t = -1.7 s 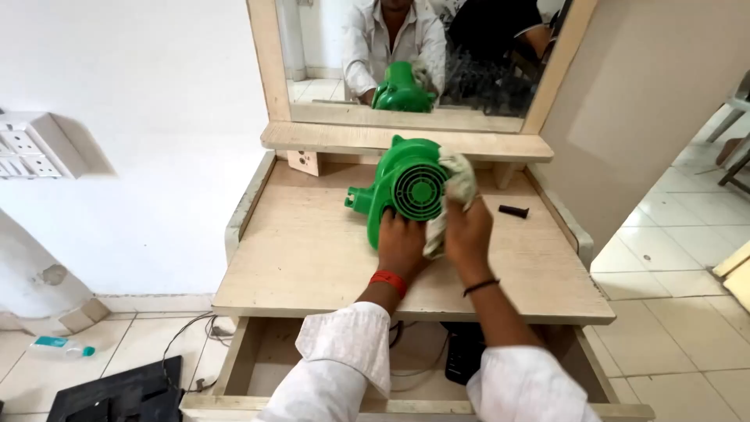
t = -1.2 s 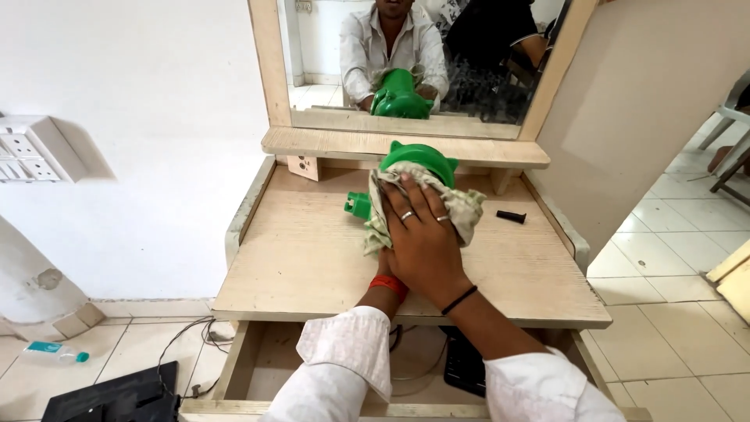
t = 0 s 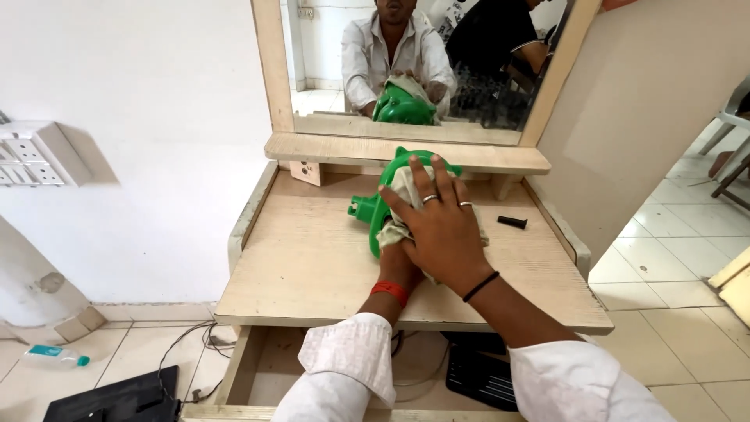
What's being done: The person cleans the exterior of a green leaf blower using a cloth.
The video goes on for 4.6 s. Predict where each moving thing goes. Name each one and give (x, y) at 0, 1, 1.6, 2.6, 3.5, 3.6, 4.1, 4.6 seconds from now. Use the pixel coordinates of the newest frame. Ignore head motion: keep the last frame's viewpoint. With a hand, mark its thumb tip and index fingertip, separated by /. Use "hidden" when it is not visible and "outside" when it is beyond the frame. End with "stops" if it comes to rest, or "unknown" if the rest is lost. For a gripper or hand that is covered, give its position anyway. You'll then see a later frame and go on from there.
green leaf blower: (402, 193) (414, 196) (417, 198) (413, 194) (414, 197) (416, 197) (414, 200) (403, 200)
dirty off-white cloth: (420, 206) (455, 244) (495, 201) (447, 208) (465, 213) (468, 222) (495, 244) (440, 181)
left hand: (432, 241)/(422, 207) (440, 238)/(436, 226) (445, 234)/(438, 221) (447, 242)/(442, 219) (446, 237)/(440, 216) (446, 239)/(441, 223) (444, 246)/(436, 229) (449, 248)/(438, 219)
right hand: (404, 235)/(382, 189) (443, 241)/(449, 228) (498, 201)/(501, 175) (455, 243)/(435, 207) (464, 203)/(453, 203) (461, 221)/(460, 228) (504, 240)/(502, 234) (430, 201)/(450, 175)

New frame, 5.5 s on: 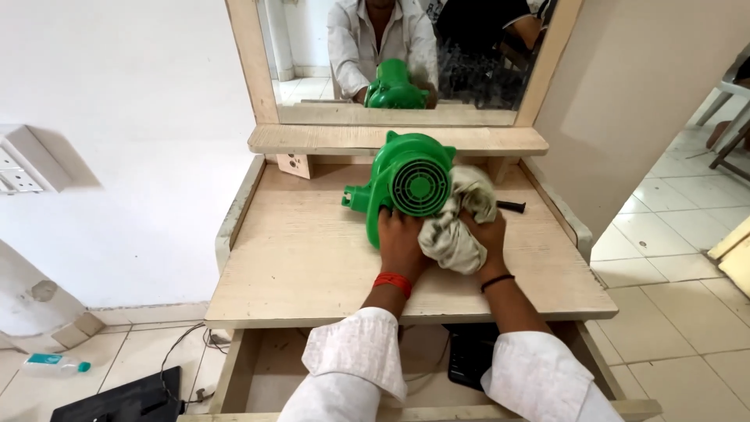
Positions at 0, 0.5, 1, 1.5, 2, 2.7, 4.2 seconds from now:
green leaf blower: (408, 183) (405, 184) (406, 184) (395, 192) (394, 191) (392, 184) (383, 182)
dirty off-white cloth: (459, 220) (509, 209) (466, 224) (408, 156) (399, 152) (420, 191) (401, 218)
left hand: (442, 225)/(429, 206) (435, 227)/(427, 209) (443, 230)/(428, 207) (438, 230)/(426, 215) (439, 227)/(426, 212) (431, 223)/(428, 204) (413, 207)/(398, 181)
right hand: (467, 180)/(470, 169) (499, 196)/(500, 186) (453, 237)/(457, 215) (400, 181)/(405, 148) (403, 154)/(405, 149) (432, 234)/(417, 209) (372, 217)/(369, 170)

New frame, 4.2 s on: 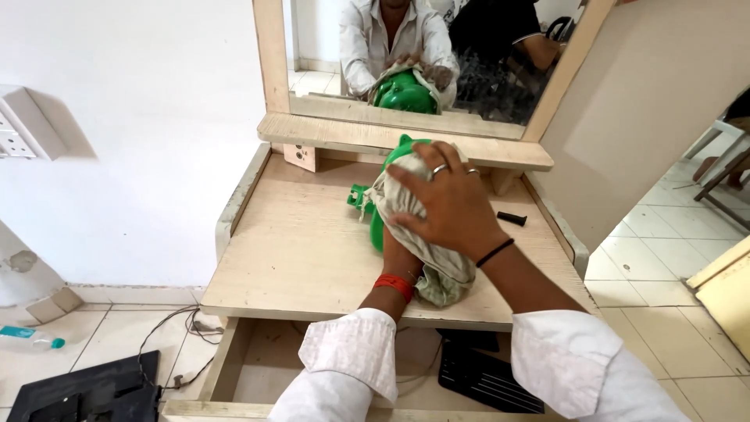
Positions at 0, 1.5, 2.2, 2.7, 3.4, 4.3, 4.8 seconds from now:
green leaf blower: (400, 184) (414, 190) (411, 190) (398, 194) (417, 191) (408, 196) (424, 188)
dirty off-white cloth: (420, 220) (502, 175) (447, 175) (401, 175) (463, 222) (435, 206) (464, 208)
left hand: (427, 212)/(414, 185) (441, 234)/(431, 225) (440, 235)/(440, 216) (448, 234)/(435, 204) (443, 238)/(434, 224) (459, 245)/(450, 218) (456, 241)/(451, 213)
right hand: (390, 217)/(392, 170) (527, 163)/(534, 144) (451, 201)/(468, 173) (416, 186)/(408, 161) (473, 233)/(463, 220) (421, 165)/(428, 163) (470, 208)/(477, 182)

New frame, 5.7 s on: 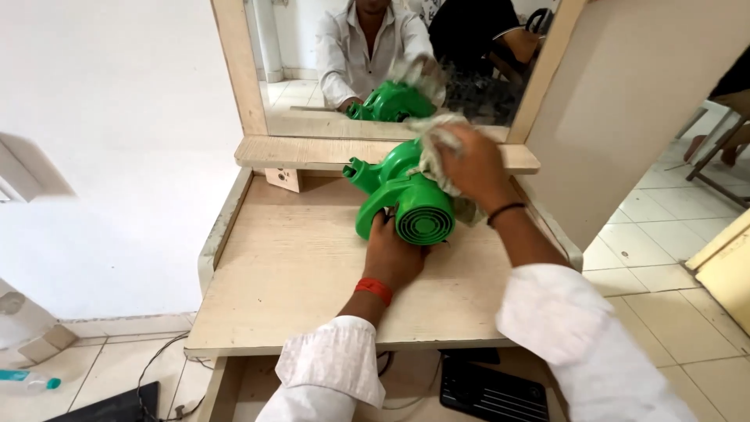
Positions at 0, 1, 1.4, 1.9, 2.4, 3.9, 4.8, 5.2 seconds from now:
green leaf blower: (405, 193) (407, 197) (401, 200) (390, 204) (380, 206) (379, 218) (398, 207) (398, 207)
dirty off-white cloth: (438, 155) (462, 239) (461, 238) (453, 198) (392, 189) (384, 190) (427, 276) (485, 255)
left hand: (434, 245)/(427, 221) (434, 255)/(430, 224) (438, 257)/(423, 224) (431, 252)/(416, 229) (419, 250)/(414, 236) (435, 261)/(427, 243) (422, 245)/(417, 249) (418, 245)/(418, 243)
right hand: (436, 145)/(437, 127) (468, 228)/(467, 212) (470, 223)/(466, 209) (457, 174)/(460, 160) (376, 172)/(384, 163) (366, 211)/(379, 186) (435, 248)/(444, 230) (518, 234)/(514, 226)

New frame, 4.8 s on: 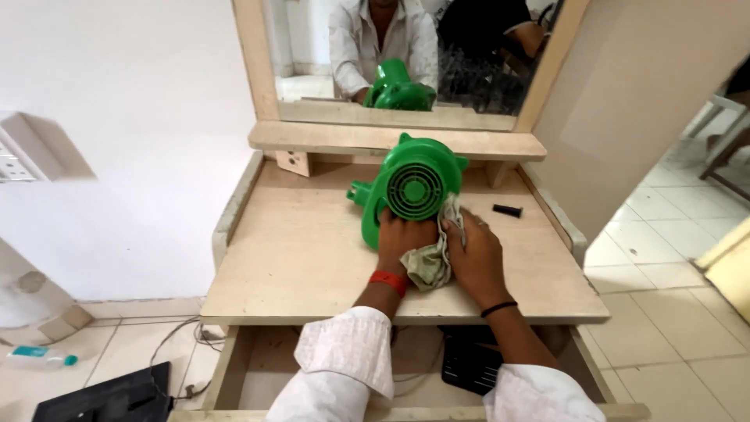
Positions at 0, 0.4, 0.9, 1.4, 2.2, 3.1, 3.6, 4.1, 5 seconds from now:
green leaf blower: (408, 185) (408, 185) (387, 191) (406, 185) (407, 185) (399, 185) (404, 184) stops
dirty off-white cloth: (436, 250) (492, 232) (395, 164) (448, 189) (509, 197) (404, 196) (370, 181) (456, 196) (492, 189)
left hand: (431, 222)/(425, 227) (427, 222)/(427, 221) (440, 225)/(433, 202) (431, 243)/(432, 221) (441, 235)/(429, 226) (434, 223)/(426, 185) (437, 226)/(429, 194) (442, 231)/(431, 227) (443, 231)/(430, 226)
right hand: (444, 222)/(453, 207) (525, 211)/(521, 204) (381, 160)/(396, 152) (452, 171)/(450, 180) (496, 204)/(538, 176) (406, 222)/(386, 192) (388, 190)/(381, 153) (455, 203)/(452, 177) (488, 189)/(515, 171)

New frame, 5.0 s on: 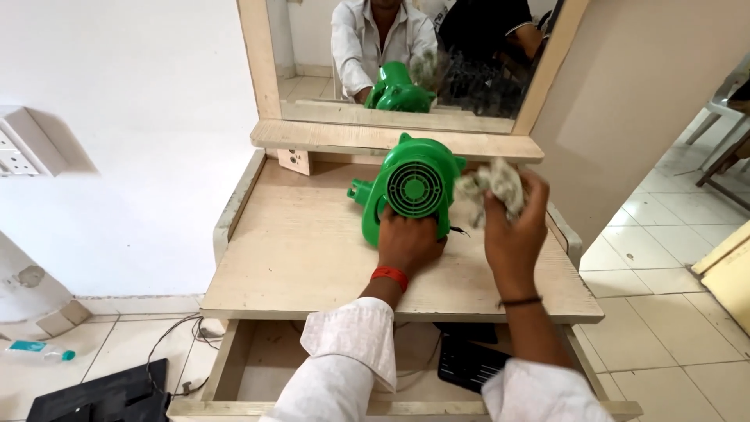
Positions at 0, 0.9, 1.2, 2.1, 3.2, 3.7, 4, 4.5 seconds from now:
dirty off-white cloth: (492, 190) (427, 210) (440, 144) (428, 118) (466, 211) (468, 208) (472, 217) (494, 234)
left hand: (442, 231)/(430, 226) (441, 232)/(437, 206) (443, 234)/(434, 226) (434, 230)/(426, 220) (447, 247)/(445, 213) (439, 239)/(442, 227) stops
right hand: (488, 190)/(515, 173) (446, 231)/(421, 205) (449, 181)/(435, 139) (439, 133)/(418, 105) (460, 216)/(464, 190) (464, 217)/(466, 186) (460, 215)/(462, 198) (494, 230)/(493, 218)

